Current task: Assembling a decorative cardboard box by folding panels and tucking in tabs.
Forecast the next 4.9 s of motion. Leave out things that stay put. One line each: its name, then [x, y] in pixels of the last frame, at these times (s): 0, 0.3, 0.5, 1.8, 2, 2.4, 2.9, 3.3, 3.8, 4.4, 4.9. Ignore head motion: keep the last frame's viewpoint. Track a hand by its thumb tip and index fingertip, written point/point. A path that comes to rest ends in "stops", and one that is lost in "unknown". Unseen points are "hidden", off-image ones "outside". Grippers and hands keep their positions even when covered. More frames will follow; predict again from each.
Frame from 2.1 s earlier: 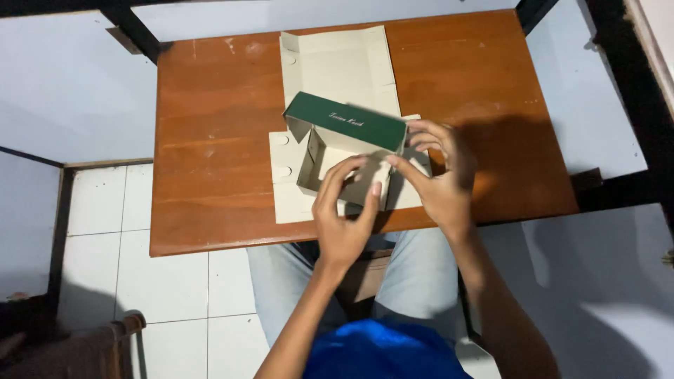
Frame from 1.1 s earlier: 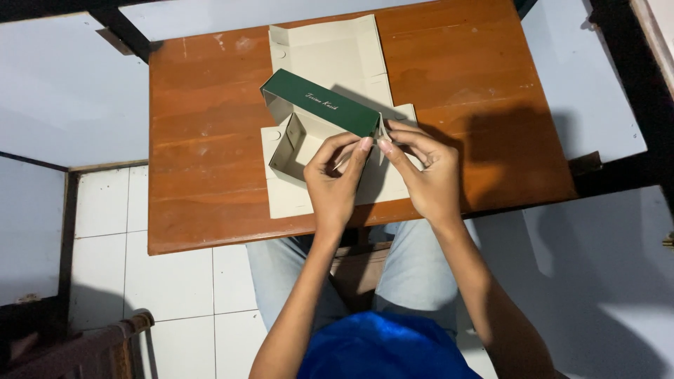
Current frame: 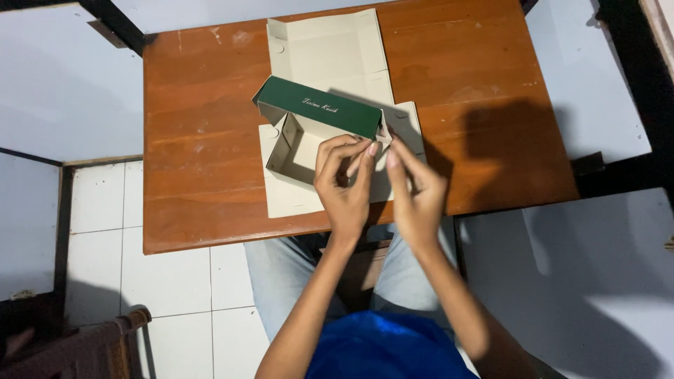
green decorative cardboard box: [318, 137] [321, 138] [322, 137] [335, 153] [334, 150] [334, 150] [331, 149] [327, 150] [328, 154] [343, 151] [352, 146]
left hand: [370, 150]/[368, 143] [366, 156]/[377, 136] [367, 160]/[383, 129] [302, 166]/[290, 155] [289, 163]/[288, 155] [287, 162]/[288, 154] [292, 164]/[291, 157] [296, 167]/[295, 160] [301, 169]/[295, 159] [290, 157]/[288, 153] [289, 130]/[285, 134]
right hand: [390, 159]/[390, 141] [379, 170]/[382, 134] [380, 163]/[379, 127] [320, 163]/[321, 151] [319, 158]/[321, 147] [321, 157]/[321, 148] [315, 159]/[317, 149] [316, 159]/[314, 150] [317, 176]/[317, 160] [388, 132]/[404, 103] [417, 108]/[417, 127]

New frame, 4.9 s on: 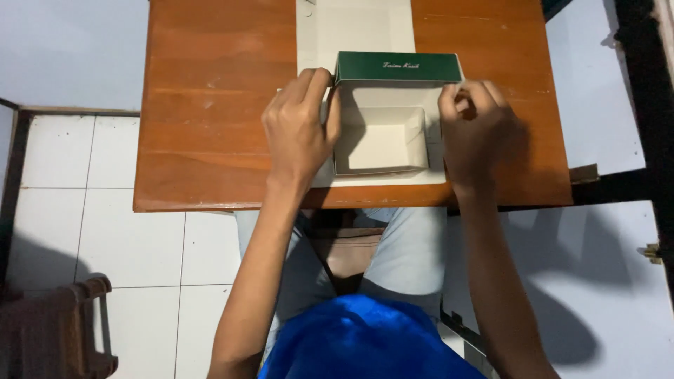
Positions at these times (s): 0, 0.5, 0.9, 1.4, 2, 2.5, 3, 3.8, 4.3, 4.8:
green decorative cardboard box: [390, 116] [384, 120] [382, 115] [383, 125] [381, 121] [380, 122] [382, 127] [372, 142] [371, 149] [366, 143]
left hand: [331, 88]/[326, 92] [334, 131]/[319, 129] [330, 125]/[319, 127] [333, 165]/[317, 163] [342, 134]/[313, 141] [332, 124]/[313, 126] [316, 124]/[335, 81] [313, 169]/[333, 145] [349, 194]/[327, 142] [356, 175]/[314, 119]
right hand: [457, 87]/[454, 107] [414, 121]/[437, 137] [416, 122]/[435, 135] [413, 149]/[442, 169] [405, 128]/[432, 158] [409, 122]/[431, 149] [438, 129]/[434, 96] [429, 163]/[414, 134] [400, 183]/[422, 141] [397, 177]/[418, 133]

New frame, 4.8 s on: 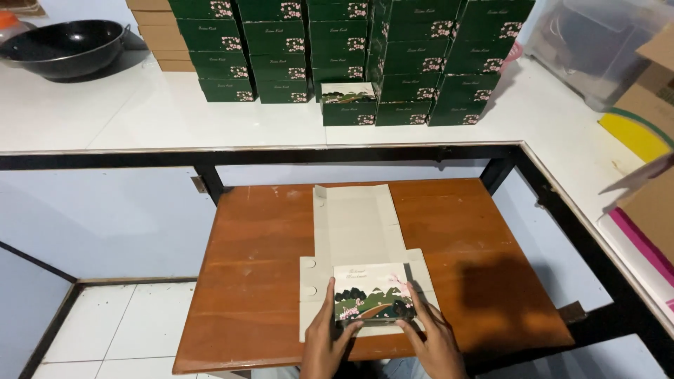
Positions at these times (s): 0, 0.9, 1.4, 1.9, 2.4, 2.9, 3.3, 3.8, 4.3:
green decorative cardboard box: [372, 294] [331, 81] [342, 75] [346, 83] [346, 83] hidden hidden hidden hidden
left hand: [364, 321]/[329, 277] [326, 93]/[294, 64] [336, 83]/[310, 54] [333, 87]/[289, 54] [355, 273]/[350, 247] [350, 339]/[347, 308] [344, 295]/[331, 299] [341, 273]/[344, 251] [353, 281]/[346, 251]

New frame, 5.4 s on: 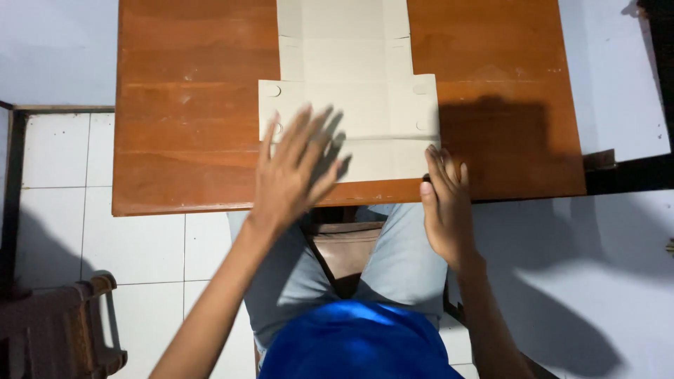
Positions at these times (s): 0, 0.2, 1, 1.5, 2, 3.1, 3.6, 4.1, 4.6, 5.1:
left hand: [347, 161]/[336, 132] [355, 203]/[350, 176] [353, 171]/[363, 149] [352, 171]/[364, 150] [354, 172]/[359, 144] [351, 170]/[360, 130] [351, 174]/[355, 136] [355, 176]/[359, 141] [351, 172]/[342, 166] [345, 173]/[345, 157]
right hand: [424, 183]/[428, 149] [422, 190]/[429, 153] [368, 192]/[383, 151] [421, 141]/[442, 116] [351, 166]/[362, 128] [358, 125]/[376, 89] [357, 115]/[374, 83] [243, 130]/[249, 102] [254, 121]/[246, 90] [303, 105]/[292, 64]

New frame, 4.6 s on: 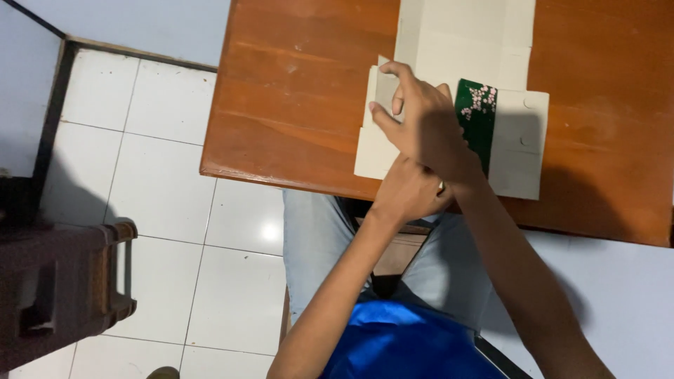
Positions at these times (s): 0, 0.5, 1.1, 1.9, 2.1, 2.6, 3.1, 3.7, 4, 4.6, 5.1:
cream and green cardboard box blank: [459, 74] [466, 75] [466, 69] [470, 71] [472, 71] [474, 81] [483, 81] [486, 83] [482, 82] [482, 68] [480, 74]
left hand: [453, 177]/[444, 170] [452, 178]/[451, 161] [455, 178]/[458, 154] [422, 150]/[427, 124] [405, 141]/[407, 121] [401, 143]/[390, 127] [400, 147]/[392, 135] [445, 175]/[453, 151] [439, 180]/[451, 149] [436, 181]/[442, 156] [442, 179]/[450, 150]
right hand: [375, 107]/[382, 74] [436, 101]/[441, 57] [436, 95]/[450, 75] [437, 124]/[422, 93] [427, 130]/[419, 94] [423, 136]/[423, 94] [433, 144]/[432, 100] [464, 124]/[456, 85] [449, 131]/[437, 98] [395, 88]/[396, 59] [427, 106]/[439, 69]

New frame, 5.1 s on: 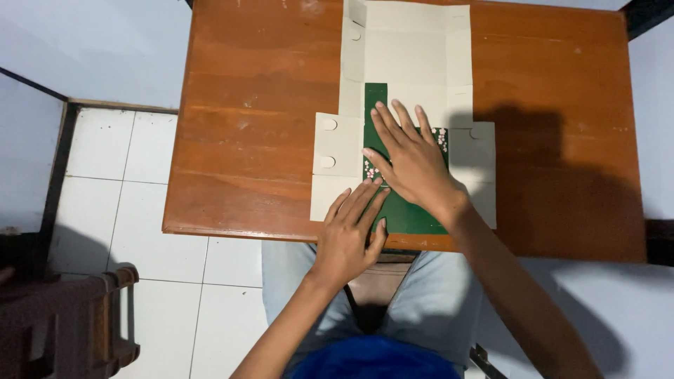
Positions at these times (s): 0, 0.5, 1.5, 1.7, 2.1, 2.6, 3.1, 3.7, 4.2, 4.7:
left hand: [383, 220]/[387, 192] [413, 133]/[399, 98] [423, 150]/[418, 104] [423, 151]/[427, 113] [423, 151]/[427, 114] [427, 146]/[429, 112] [426, 145]/[426, 114] [443, 130]/[446, 84] [442, 131]/[445, 86] [437, 136]/[442, 90]
right hand: [364, 151]/[371, 114] [378, 153]/[377, 115] [412, 128]/[434, 97] [414, 130]/[434, 100] [411, 135]/[435, 101] [450, 88]/[476, 61] [414, 86]/[421, 64] [436, 67]/[445, 29] [457, 39]/[475, 14] [409, 48]/[425, 22]

